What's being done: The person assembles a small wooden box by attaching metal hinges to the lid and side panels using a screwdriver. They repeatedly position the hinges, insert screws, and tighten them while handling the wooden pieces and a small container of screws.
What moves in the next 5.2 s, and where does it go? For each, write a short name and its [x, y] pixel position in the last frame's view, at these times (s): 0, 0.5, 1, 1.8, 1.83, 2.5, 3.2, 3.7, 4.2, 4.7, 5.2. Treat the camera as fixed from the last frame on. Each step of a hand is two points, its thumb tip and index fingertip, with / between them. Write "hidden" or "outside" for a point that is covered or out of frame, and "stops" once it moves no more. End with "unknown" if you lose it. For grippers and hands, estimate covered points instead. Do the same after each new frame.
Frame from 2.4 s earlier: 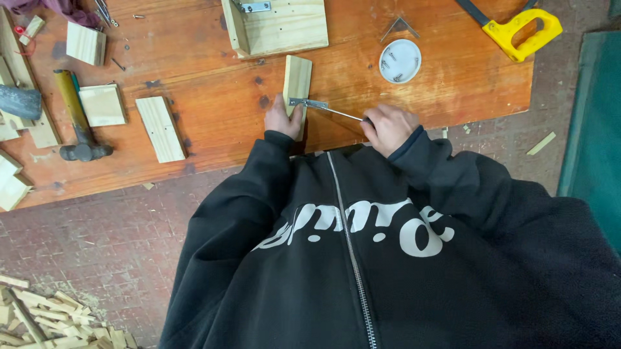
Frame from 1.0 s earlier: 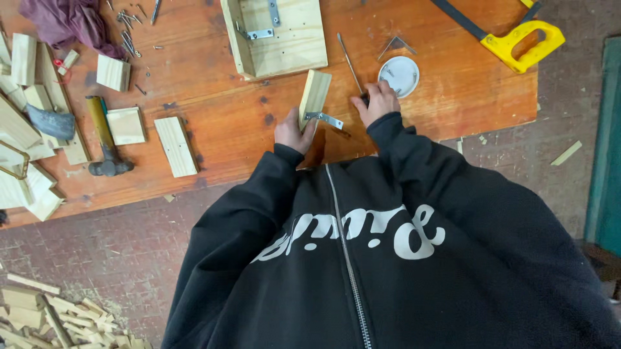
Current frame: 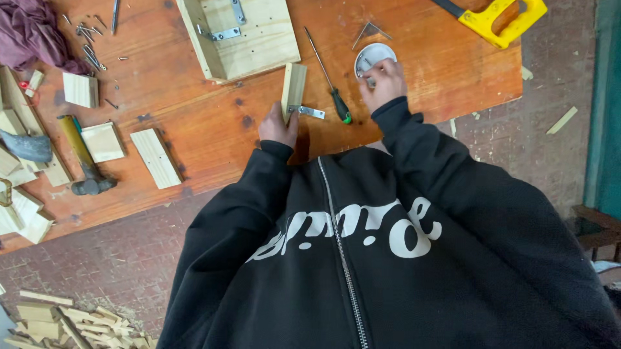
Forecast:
screwdriver with black and green handle: [329, 80] [329, 80] [345, 65] [320, 122] [320, 125] [323, 121] [317, 117] [315, 122] [318, 122] [323, 124] [323, 123]
left hand: [296, 112]/[284, 114] [294, 113]/[282, 107] [289, 111]/[277, 98] [286, 112]/[275, 98] stops
right hand: [362, 76]/[365, 76] [334, 102]/[345, 89] [376, 85]/[370, 77] [354, 123]/[351, 112] [354, 124]/[352, 112] [353, 120]/[351, 111] [348, 120]/[339, 106] [346, 124]/[340, 112] [348, 126]/[348, 106] [346, 128]/[352, 119] [355, 121]/[359, 124]

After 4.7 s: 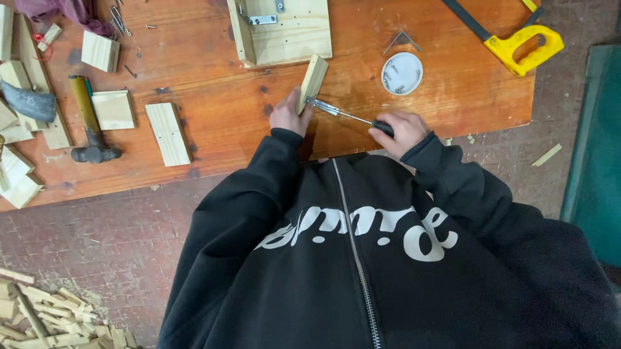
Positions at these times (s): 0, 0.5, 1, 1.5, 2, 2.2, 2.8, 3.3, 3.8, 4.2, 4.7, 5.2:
screwdriver with black and green handle: [361, 119] [358, 119] [363, 119] [364, 118] [364, 120] [364, 120] [362, 121] [379, 98] [362, 72] [357, 74] stops
right hand: [371, 129]/[377, 121] [381, 124]/[382, 127] [376, 123]/[380, 119] [378, 127]/[383, 118] [375, 126]/[383, 119] [378, 124]/[386, 124] [377, 128]/[379, 120] [389, 112]/[389, 107] [359, 97]/[367, 91] [313, 105]/[314, 103] [321, 108]/[325, 106] [393, 85]/[395, 82]

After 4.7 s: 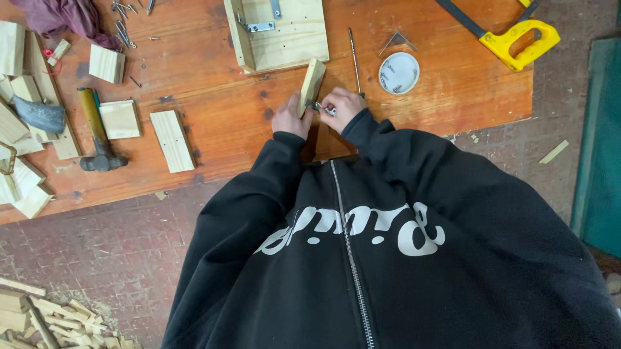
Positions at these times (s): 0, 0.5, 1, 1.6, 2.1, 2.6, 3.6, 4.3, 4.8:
thick wooden block with screw holes: [310, 86] [306, 88] [309, 106] [285, 119] [284, 118] stops
metal L-bracket: [323, 109] [318, 108] [319, 110] [303, 114] [312, 113] [339, 119] [396, 36] stops
left hand: [310, 108]/[301, 91] [306, 110]/[294, 95] [314, 116]/[298, 101] [289, 130]/[269, 115] [283, 131]/[264, 112] [327, 132]/[325, 126] [379, 62]/[378, 52] stops
right hand: [321, 110]/[325, 107] [391, 84]/[393, 82] [325, 113]/[323, 107] [310, 114]/[305, 107] [321, 116]/[324, 113] [352, 123]/[350, 120] [414, 51]/[415, 44] stops

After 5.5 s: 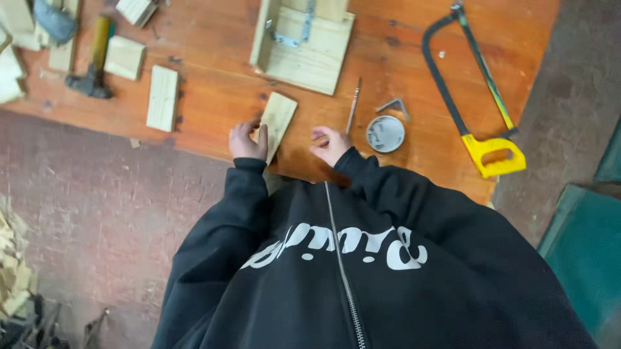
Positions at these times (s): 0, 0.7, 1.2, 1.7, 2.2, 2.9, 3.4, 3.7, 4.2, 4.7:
screwdriver with black and green handle: [353, 109] [353, 109] [353, 109] [353, 109] [353, 109] [353, 109] [353, 109] [353, 109] [363, 125] [337, 110]
thick wooden block with screw holes: [275, 124] [222, 109] [201, 110] [190, 103] stops
partly assembled wooden box: [303, 41] [303, 41] [303, 41] [303, 41] [303, 41] [305, 44] [304, 90] [304, 99] stops
left hand: [263, 126]/[258, 122] [205, 115]/[203, 104] [156, 100]/[148, 90] [160, 101]/[156, 88] [208, 110]/[207, 97] [312, 96]/[303, 74] [307, 137]/[302, 112] [304, 140]/[302, 120] [310, 145]/[305, 110] [311, 142]/[305, 109]
right hand: [310, 148]/[312, 131] [214, 118]/[222, 106] [197, 114]/[206, 106] [187, 109]/[197, 101] [245, 110]/[251, 105] [317, 113]/[314, 90] [310, 143]/[314, 133] [332, 147]/[339, 140] [356, 150]/[365, 142] [333, 106]/[342, 106]

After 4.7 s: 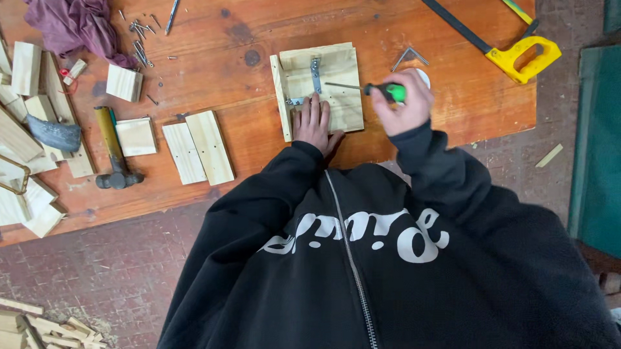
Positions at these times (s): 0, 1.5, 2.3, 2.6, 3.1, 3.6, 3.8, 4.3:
screwdriver with black and green handle: [367, 89] [327, 85] [325, 86] [329, 80] [331, 82] [333, 81] [332, 84] [383, 74]
right hand: [373, 88]/[383, 83] [322, 85]/[328, 76] [323, 66]/[341, 56] [314, 86]/[332, 63] [313, 83]/[337, 70] [328, 76]/[335, 69] [315, 91]/[334, 66] [389, 66]/[391, 65]

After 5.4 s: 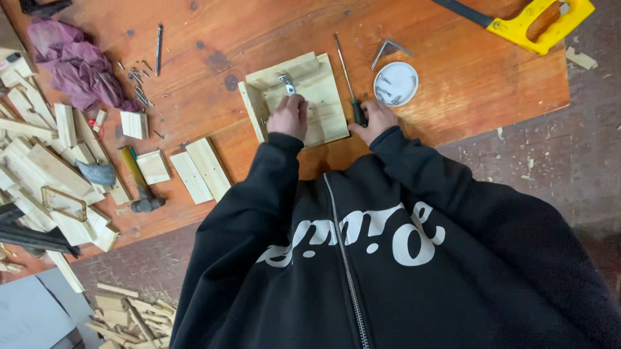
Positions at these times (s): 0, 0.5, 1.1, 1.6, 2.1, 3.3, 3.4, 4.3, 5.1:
screwdriver with black and green handle: [350, 87] [345, 85] [345, 85] [342, 89] [363, 85] [315, 106] [308, 105] [295, 91] [291, 99]
partly assembled wooden box: [294, 103] [294, 103] [294, 103] [292, 102] [289, 107] [300, 112] [296, 114] [289, 122] [291, 120]
left hand: [306, 104]/[302, 104] [367, 110]/[367, 108] [352, 108]/[351, 105] [313, 116]/[297, 100] [318, 116]/[297, 103] [320, 132]/[305, 111] [309, 130]/[296, 114] [294, 131]/[289, 127] [295, 131]/[290, 129]
right hand: [350, 128]/[362, 107] [373, 114]/[373, 112] [392, 89]/[393, 85] [353, 130]/[352, 103] [378, 109]/[375, 92] [322, 93]/[325, 96] [312, 94]/[317, 95] [299, 85]/[301, 76] [285, 91]/[332, 73]

